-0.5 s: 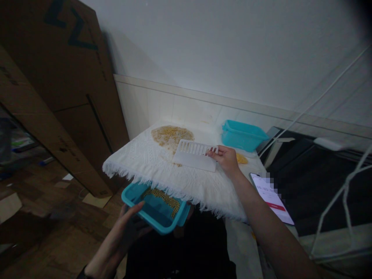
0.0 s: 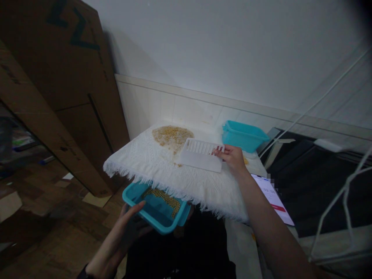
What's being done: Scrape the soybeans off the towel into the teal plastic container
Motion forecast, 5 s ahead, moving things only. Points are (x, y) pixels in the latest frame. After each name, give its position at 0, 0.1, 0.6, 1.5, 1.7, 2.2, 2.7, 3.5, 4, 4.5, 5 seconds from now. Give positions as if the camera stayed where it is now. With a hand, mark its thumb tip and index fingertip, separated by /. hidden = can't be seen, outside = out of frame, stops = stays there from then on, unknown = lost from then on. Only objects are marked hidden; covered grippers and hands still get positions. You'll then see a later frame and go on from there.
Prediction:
white slotted plastic scraper: (202, 155) (202, 156) (201, 156) (194, 160) (192, 161) (187, 163) (182, 167) (195, 151) (192, 152) (194, 151) (188, 153)
right hand: (210, 151)/(213, 152) (211, 151)/(213, 152) (210, 152)/(213, 152) (203, 157)/(203, 155) (201, 158)/(201, 156) (197, 160)/(198, 158) (194, 163)/(194, 160) (201, 149)/(204, 149) (199, 149)/(202, 149) (199, 149)/(202, 149) (195, 150)/(198, 150)

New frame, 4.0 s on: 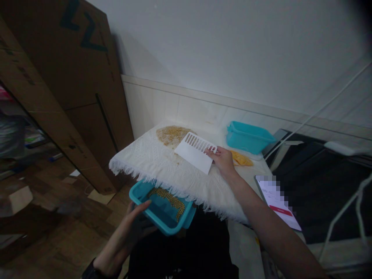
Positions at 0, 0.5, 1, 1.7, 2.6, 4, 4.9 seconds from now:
white slotted plastic scraper: (196, 152) (197, 151) (192, 153) (186, 152) (180, 154) (175, 158) (157, 179)
teal plastic container with soybeans: (163, 207) (162, 206) (163, 206) (162, 206) (161, 206) hidden (153, 200)
right hand: (203, 149)/(206, 150) (203, 149)/(206, 149) (199, 150)/(201, 150) (192, 150)/(196, 150) (186, 152)/(190, 152) (181, 155)/(185, 156) (173, 185)/(164, 182)

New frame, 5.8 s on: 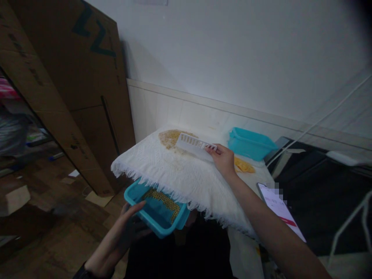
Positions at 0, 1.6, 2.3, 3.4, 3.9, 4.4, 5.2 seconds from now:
white slotted plastic scraper: (196, 146) (179, 142) (173, 143) (164, 147) (163, 150) (164, 151) (158, 152)
teal plastic container with soybeans: (158, 208) hidden (156, 208) (152, 206) (148, 204) (145, 201) (136, 198)
right hand: (204, 146)/(205, 148) (186, 141)/(187, 140) (179, 142)/(181, 143) (171, 149)/(171, 154) (169, 149)/(169, 152) (168, 150)/(168, 152) (164, 155)/(165, 161)

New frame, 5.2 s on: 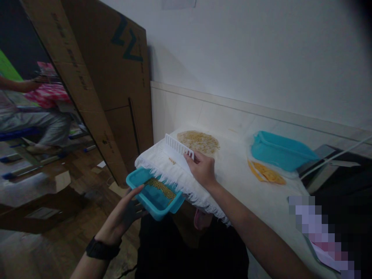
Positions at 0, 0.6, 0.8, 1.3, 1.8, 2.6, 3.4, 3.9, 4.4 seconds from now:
white slotted plastic scraper: (179, 152) (171, 161) (170, 161) (199, 148) (193, 151) (191, 151) (186, 154) (183, 154) (180, 155)
teal plastic container with soybeans: (155, 193) (154, 191) (154, 192) (158, 195) (163, 197) stops
left hand: (145, 186)/(144, 183) (144, 184)/(143, 183) (144, 184)/(142, 183) (148, 187)/(145, 185) (151, 190)/(152, 191) (152, 188)/(149, 187) stops
right hand: (185, 155)/(185, 161) (182, 163)/(180, 168) (181, 165)/(181, 172) (206, 146)/(206, 149) (200, 149)/(199, 152) (198, 150)/(199, 155) (192, 152)/(193, 156) unknown

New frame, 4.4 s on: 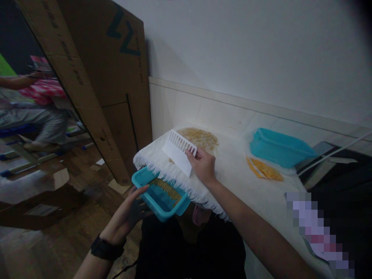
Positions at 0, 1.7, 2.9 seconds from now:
white slotted plastic scraper: (179, 152) (174, 154) (206, 138)
teal plastic container with soybeans: (161, 193) (160, 193) (161, 204)
right hand: (185, 151)/(185, 152) (179, 155)/(179, 156) (211, 139)/(215, 140)

